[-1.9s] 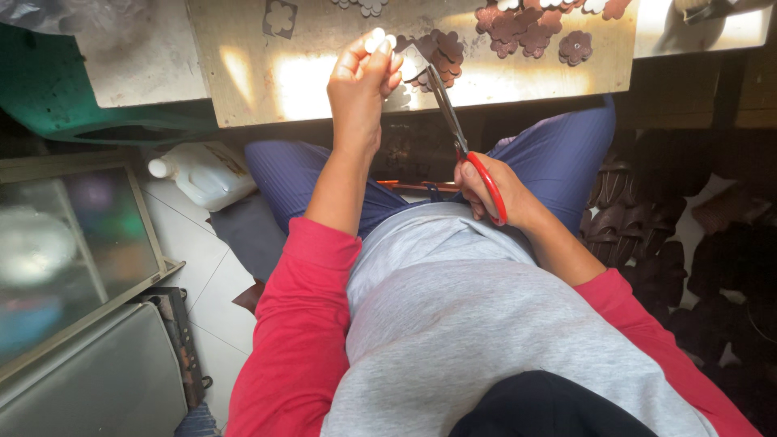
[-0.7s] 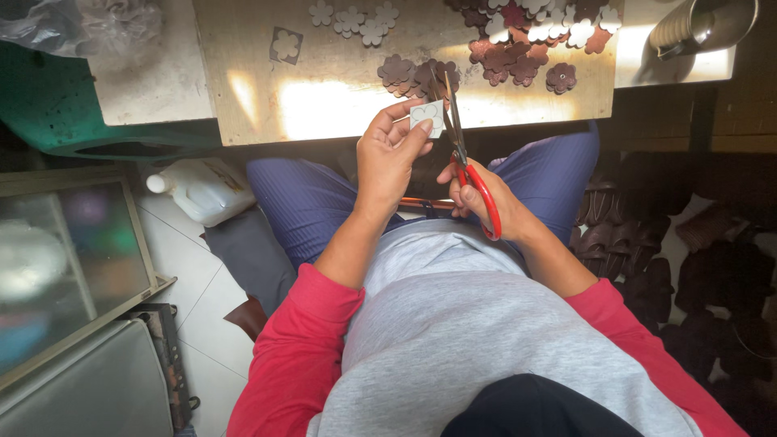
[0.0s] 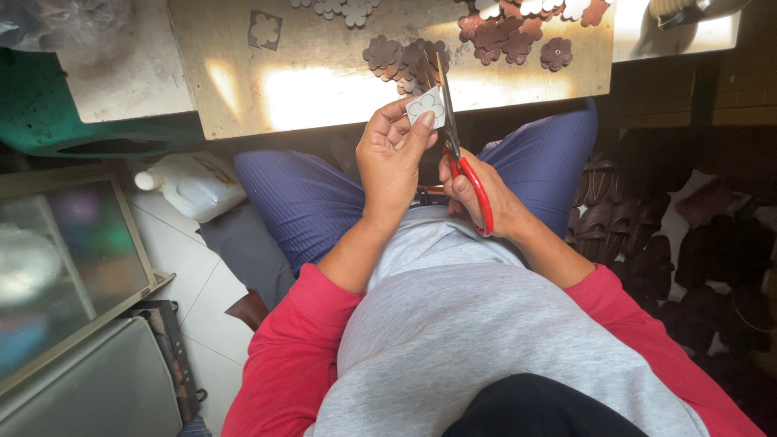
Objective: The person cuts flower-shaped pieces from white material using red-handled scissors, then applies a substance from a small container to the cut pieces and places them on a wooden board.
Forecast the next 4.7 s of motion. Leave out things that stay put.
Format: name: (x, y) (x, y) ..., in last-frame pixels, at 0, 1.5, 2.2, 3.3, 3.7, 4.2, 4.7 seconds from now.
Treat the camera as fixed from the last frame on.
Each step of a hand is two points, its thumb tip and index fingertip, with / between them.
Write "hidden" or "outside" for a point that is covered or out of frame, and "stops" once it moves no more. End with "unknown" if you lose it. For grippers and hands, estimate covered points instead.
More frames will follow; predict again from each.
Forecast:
red-handled scissors: (456, 152) (454, 161) (460, 157) (453, 169) (453, 165) (459, 156) (461, 155)
white piece with traced flower outline: (426, 108) (414, 108) (427, 115) (418, 117) (420, 117) (439, 124) (445, 124)
left hand: (427, 118)/(418, 101) (411, 112)/(399, 89) (430, 123)/(418, 96) (408, 121)/(401, 99) (413, 122)/(403, 101) (437, 128)/(436, 125) (442, 130)/(442, 135)
right hand: (462, 180)/(444, 180) (460, 190)/(458, 193) (466, 185)/(446, 178) (455, 199)/(464, 197) (456, 193)/(457, 195) (474, 185)/(446, 184) (469, 186)/(447, 181)

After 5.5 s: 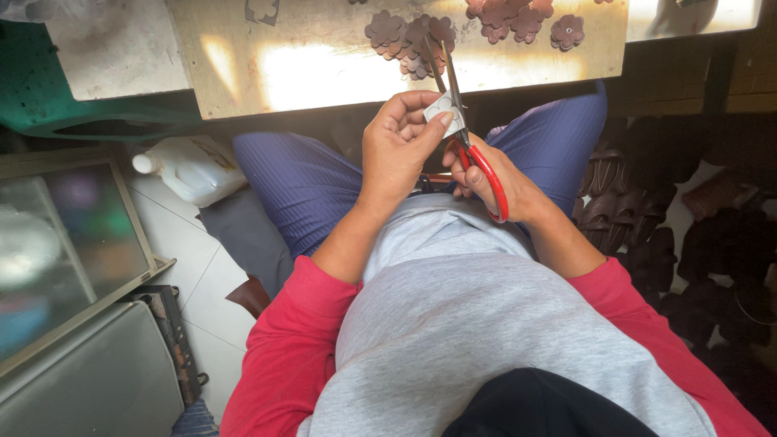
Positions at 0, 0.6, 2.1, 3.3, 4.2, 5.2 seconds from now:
red-handled scissors: (465, 140) (464, 144) (458, 141) (455, 151) (450, 153) (460, 141)
white piece with traced flower outline: (444, 115) (439, 116) (421, 104) (414, 96) (412, 96) (441, 105)
left hand: (444, 118)/(438, 98) (438, 117)/(432, 96) (429, 110)/(420, 87) (409, 101)/(397, 82) (399, 96)/(391, 79) (444, 117)/(438, 122)
right hand: (474, 172)/(446, 161) (472, 171)/(458, 171) (462, 170)/(447, 167) (457, 177)/(463, 181) (450, 182)/(462, 184) (469, 165)/(447, 170)

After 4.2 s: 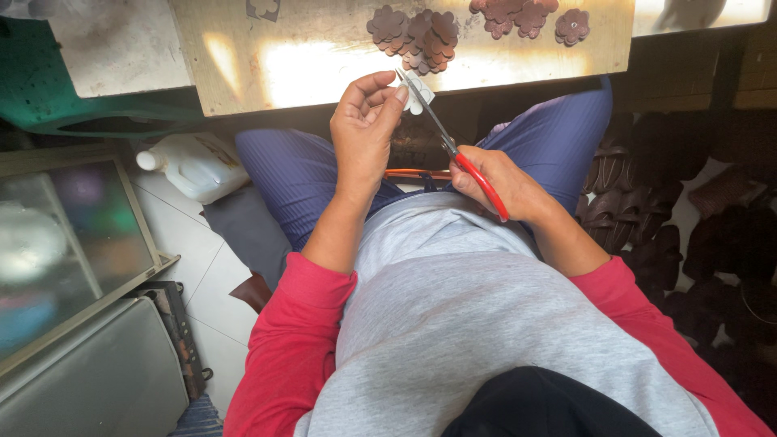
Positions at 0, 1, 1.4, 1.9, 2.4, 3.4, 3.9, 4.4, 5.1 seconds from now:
red-handled scissors: (453, 151) (462, 138) (464, 138) (464, 137) (462, 140) (455, 143) (459, 141) (458, 142) (454, 148)
white piece with traced flower outline: (414, 92) (444, 102) (439, 102) (440, 109) (429, 106) (414, 95) (422, 101) (420, 98) (416, 94)
left hand: (401, 93)/(393, 76) (447, 114)/(441, 119) (443, 103)/(437, 91) (443, 113)/(438, 95) (429, 108)/(425, 88) (413, 97)/(403, 79) (431, 110)/(422, 89) (425, 108)/(417, 88) (408, 99)/(397, 80)
right hand: (452, 179)/(464, 181) (471, 162)/(449, 167) (471, 163)/(452, 165) (477, 164)/(449, 164) (473, 163)/(458, 171) (458, 167)/(460, 177) (460, 167)/(447, 166) (462, 167)/(459, 174) (452, 173)/(465, 178)

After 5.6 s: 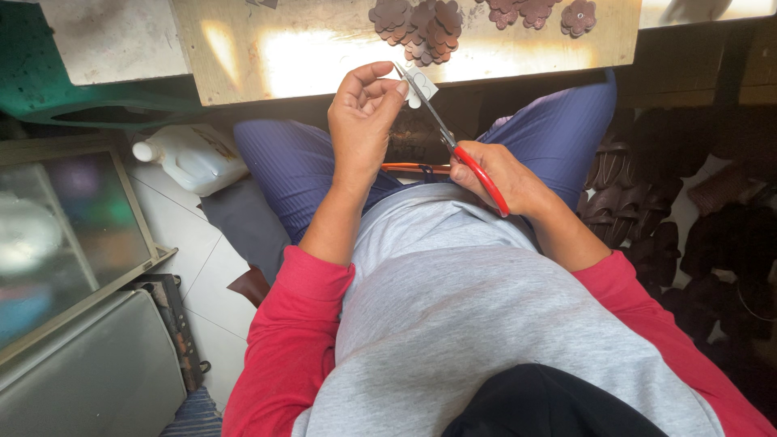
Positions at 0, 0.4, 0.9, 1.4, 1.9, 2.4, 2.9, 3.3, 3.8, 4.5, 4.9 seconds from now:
red-handled scissors: (452, 144) (455, 138) (463, 131) (463, 131) (463, 132) (463, 133) (461, 134) (458, 139) stops
white piece with traced flower outline: (418, 87) (420, 84) (441, 91) (439, 94) (435, 96) (438, 99) (428, 98) (418, 95) stops
left hand: (402, 87)/(389, 66) (414, 94)/(401, 68) (439, 100)/(437, 101) (439, 102)/(435, 106) (439, 98)/(433, 87) (440, 102)/(436, 90) (427, 99)/(421, 82) (415, 93)/(408, 76) (420, 95)/(407, 73) (424, 100)/(414, 78) (415, 97)/(403, 74)
right hand: (449, 170)/(463, 178) (458, 162)/(457, 173) (471, 154)/(448, 161) (469, 156)/(462, 167) (472, 162)/(446, 156) (469, 160)/(456, 162) (464, 160)/(463, 168) (459, 164)/(466, 173) stops

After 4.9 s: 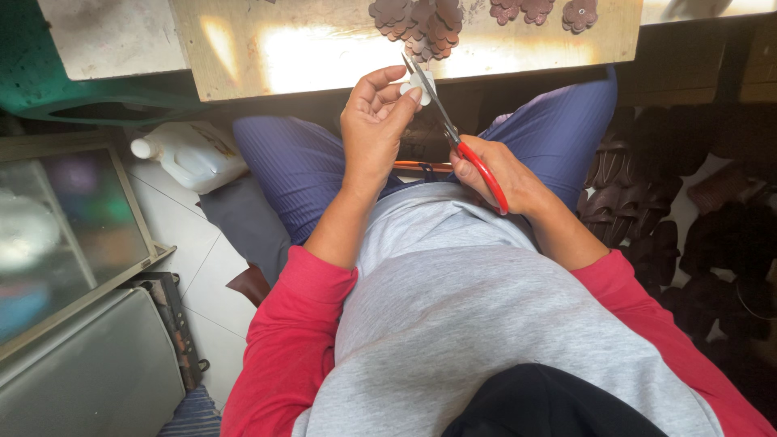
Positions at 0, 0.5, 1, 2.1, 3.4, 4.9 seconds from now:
white piece with traced flower outline: (418, 89) (416, 88) (418, 86) (436, 94) (432, 100) (418, 92)
left hand: (415, 93)/(403, 70) (405, 88)/(392, 67) (415, 92)/(405, 73) (436, 100)/(432, 104) (430, 99)/(426, 86) (423, 95)/(416, 82)

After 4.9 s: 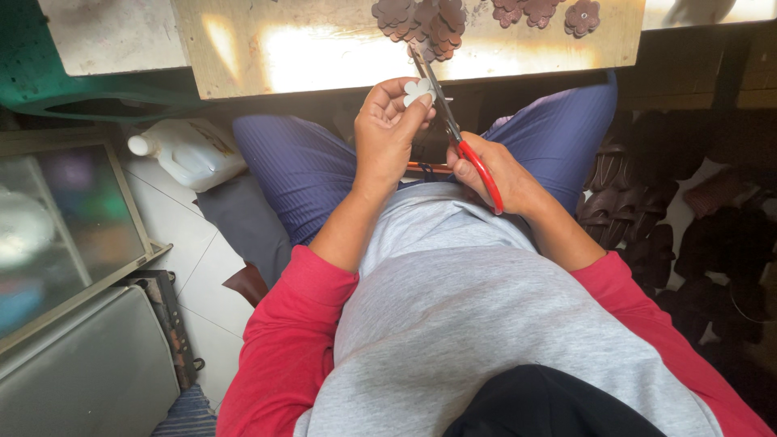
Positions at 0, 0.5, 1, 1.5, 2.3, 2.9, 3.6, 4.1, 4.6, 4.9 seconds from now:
white piece with traced flower outline: (420, 93) (426, 96) (420, 93) (418, 91) (439, 99) (437, 100) (437, 109) (439, 109) (431, 109) (423, 107)
left hand: (425, 97)/(418, 83) (432, 103)/(423, 87) (418, 98)/(408, 81) (410, 93)/(401, 77) (436, 102)/(432, 102) (436, 101)/(432, 100) (440, 109)/(436, 94) (441, 110)/(438, 95) (430, 107)/(427, 91) (422, 106)/(417, 89)
right hand: (452, 164)/(455, 164) (462, 163)/(459, 167) (456, 167)/(467, 170) (451, 170)/(465, 175) (469, 159)/(451, 164) (459, 159)/(460, 166) (467, 163)/(450, 158) (467, 162)/(457, 165) (463, 164)/(465, 170) (459, 165)/(464, 172)

